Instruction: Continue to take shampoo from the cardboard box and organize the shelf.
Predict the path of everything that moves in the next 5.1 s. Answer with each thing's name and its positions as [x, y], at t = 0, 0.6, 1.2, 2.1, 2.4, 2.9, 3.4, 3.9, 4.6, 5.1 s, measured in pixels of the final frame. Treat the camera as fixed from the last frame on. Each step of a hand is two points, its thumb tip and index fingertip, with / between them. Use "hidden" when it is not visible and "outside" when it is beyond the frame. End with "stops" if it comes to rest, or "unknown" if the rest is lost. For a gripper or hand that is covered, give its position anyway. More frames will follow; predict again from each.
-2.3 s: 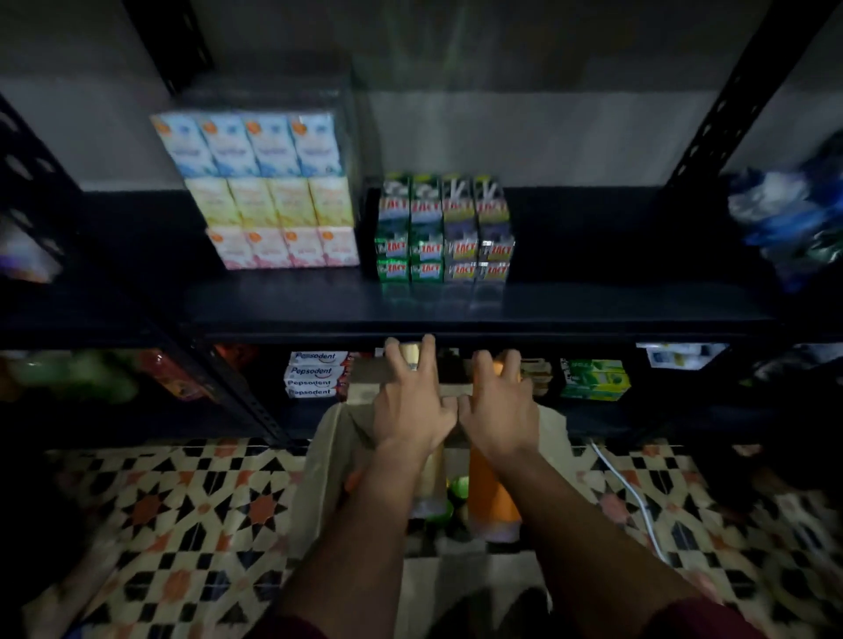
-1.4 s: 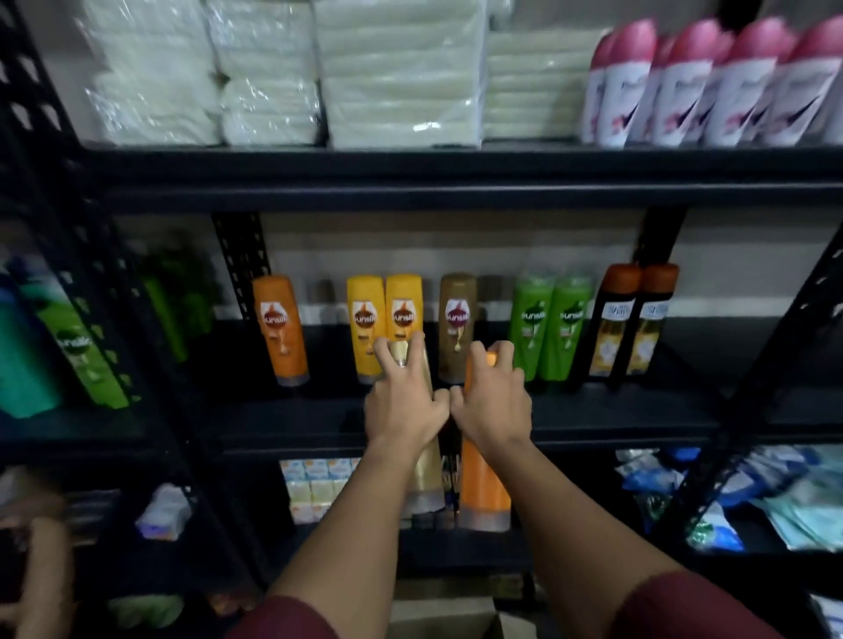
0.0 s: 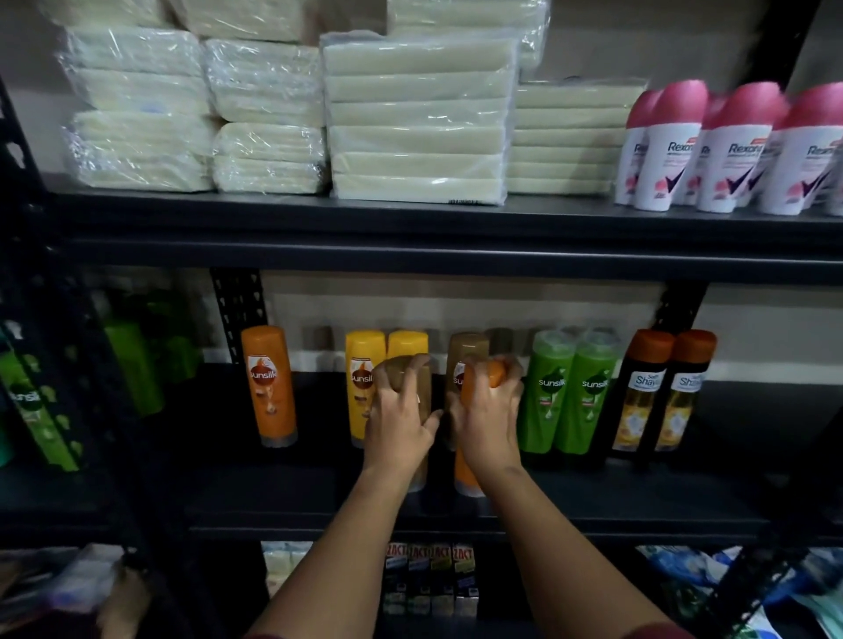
brown Sunsilk bottle: [410, 424] [414, 424] [422, 430] [417, 431] [417, 429] [417, 425] [416, 423] [465, 423] [519, 424] [522, 419]
orange Sunsilk bottle: [477, 430] [477, 428] [476, 432] [476, 431] [476, 430] [479, 430] [480, 428] [529, 427] [594, 429] [594, 421]
left hand: [443, 412]/[421, 352] [439, 405]/[400, 370] [443, 395]/[417, 354] [434, 392]/[422, 350] [440, 391]/[417, 350] [434, 392]/[418, 352] [436, 450]/[386, 369] [480, 456]/[442, 380] [537, 457]/[497, 379] [484, 418]/[455, 359]
right hand: [453, 392]/[467, 360] [457, 395]/[500, 370] [459, 388]/[492, 365] [461, 393]/[482, 362] [459, 396]/[482, 364] [465, 401]/[485, 357] [458, 446]/[507, 366] [509, 438]/[565, 363] [568, 438]/[632, 366] [506, 437]/[535, 369]

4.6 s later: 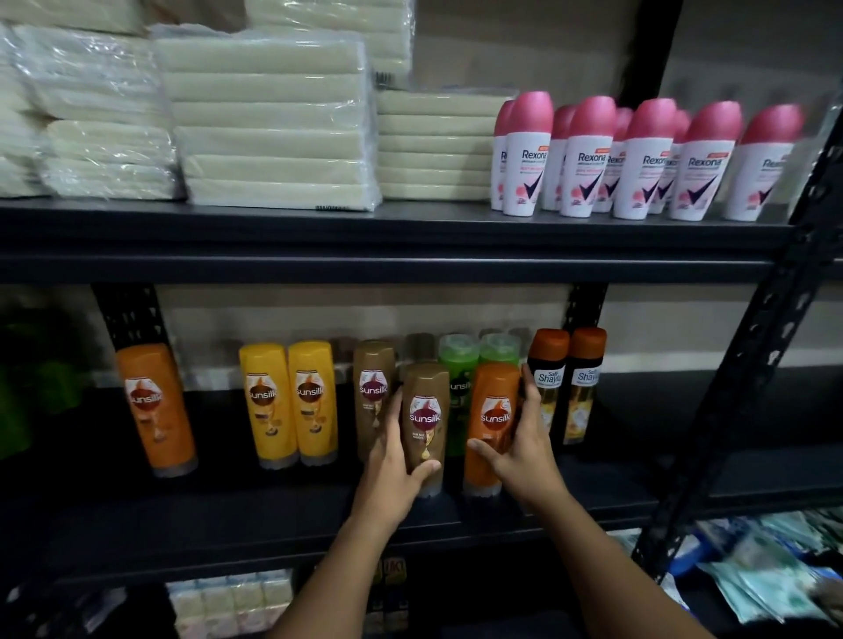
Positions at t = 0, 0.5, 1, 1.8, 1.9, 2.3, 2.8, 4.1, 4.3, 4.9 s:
brown Sunsilk bottle: [424, 430] [425, 425] [414, 409] [410, 401] stops
orange Sunsilk bottle: [491, 430] [486, 422] [486, 422] [486, 422] [486, 422] [486, 422] [486, 422] [486, 422] [486, 422] [443, 429]
left hand: [441, 462]/[398, 387] [388, 427]/[352, 369] [385, 426]/[351, 367] [378, 418]/[339, 370] [379, 418]/[341, 369] [377, 418]/[343, 370] [379, 397]/[342, 342] [362, 398]/[365, 337] [369, 439]/[364, 400] [357, 523]/[360, 488]
right hand: [468, 441]/[523, 365] [408, 444]/[429, 374] [399, 430]/[431, 368] [394, 423]/[424, 389] [393, 420]/[431, 378] [395, 420]/[417, 394] [391, 399]/[432, 348] [405, 397]/[400, 345] [442, 410]/[472, 368] [422, 426]/[471, 366]

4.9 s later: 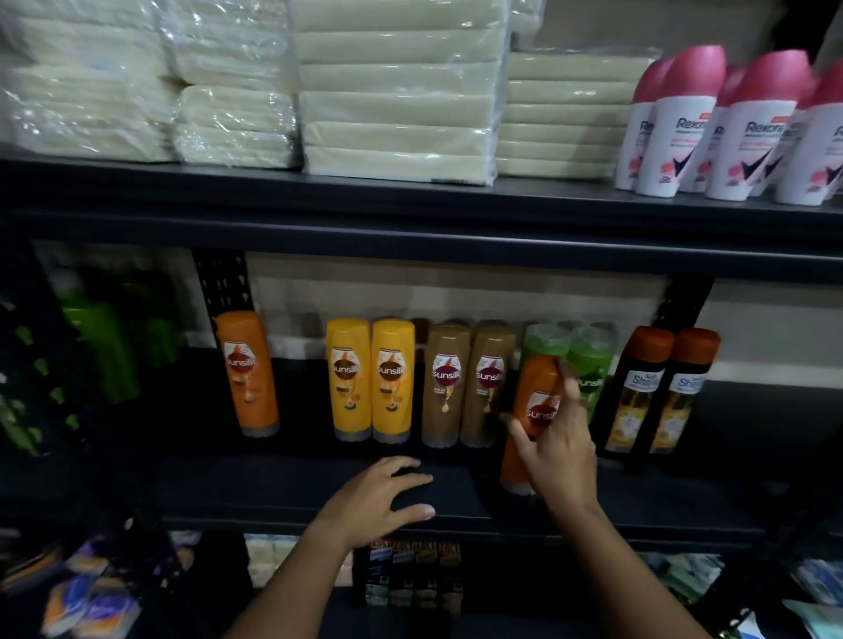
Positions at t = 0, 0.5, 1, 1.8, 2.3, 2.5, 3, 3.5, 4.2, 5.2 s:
orange Sunsilk bottle: [533, 424] [348, 412] [282, 407] [281, 390] [280, 377] [281, 376] [285, 376] stops
left hand: [431, 506]/[432, 471] [313, 500]/[316, 467] [269, 492]/[268, 456] [246, 352]/[245, 311] [249, 349]/[247, 307] [249, 351]/[248, 308] [257, 354]/[236, 302] [251, 360]/[241, 305] [357, 346]/[352, 302] [354, 344]/[353, 308]
right hand: [506, 417]/[567, 360] [327, 415]/[376, 347] [260, 434]/[318, 354] [273, 404]/[271, 318] [263, 379]/[271, 310] [264, 372]/[272, 309] [267, 380]/[273, 311] [269, 370]/[274, 308] [376, 348]/[388, 305] [378, 345]/[379, 315]

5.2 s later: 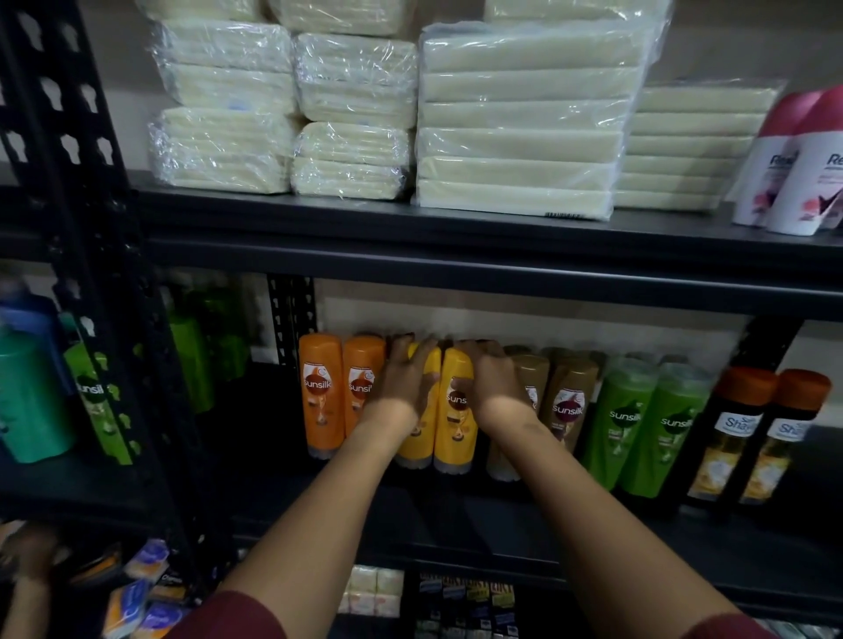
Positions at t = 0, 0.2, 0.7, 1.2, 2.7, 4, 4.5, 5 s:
left hand: [432, 371]/[430, 334] [449, 354]/[442, 322] [544, 381]/[541, 341] [527, 383]/[537, 345] [643, 396]/[650, 354] unknown
right hand: [458, 373]/[458, 342] [469, 368]/[471, 332] [572, 377]/[560, 358] [580, 385]/[564, 378] [683, 403]/[672, 376] [796, 404]/[780, 393] unknown

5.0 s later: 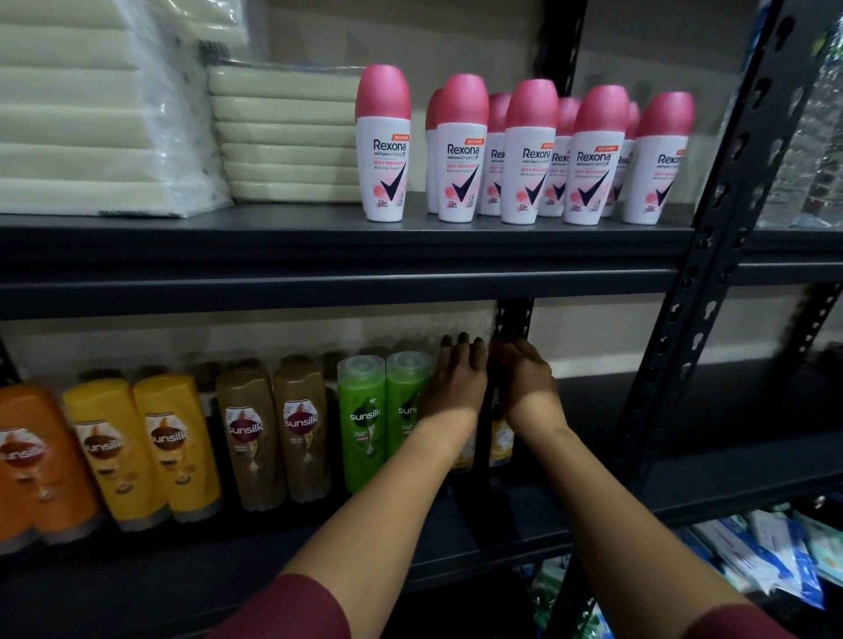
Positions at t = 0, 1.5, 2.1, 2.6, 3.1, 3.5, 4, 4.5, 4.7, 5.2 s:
left hand: [472, 370]/[469, 334] outside outside outside outside outside outside outside outside outside
right hand: [492, 360]/[485, 358] outside outside outside outside outside outside outside outside outside

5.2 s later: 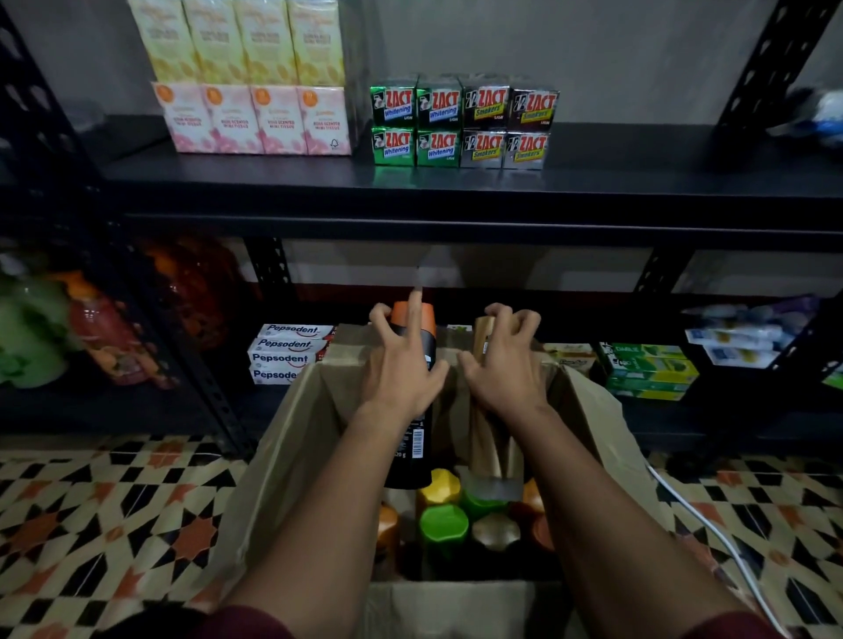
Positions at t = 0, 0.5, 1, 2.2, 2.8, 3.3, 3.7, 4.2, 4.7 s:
black bottle with orange cap: [412, 395] [413, 396] [421, 370] hidden hidden hidden hidden hidden hidden
brown Sunsilk bottle: [494, 406] [494, 406] [512, 381] hidden hidden hidden hidden hidden hidden
left hand: [443, 359]/[415, 290] [446, 361]/[414, 301] [465, 325]/[416, 253] unknown
right hand: [460, 350]/[490, 311] [458, 357]/[480, 317] [475, 323]/[502, 274] unknown

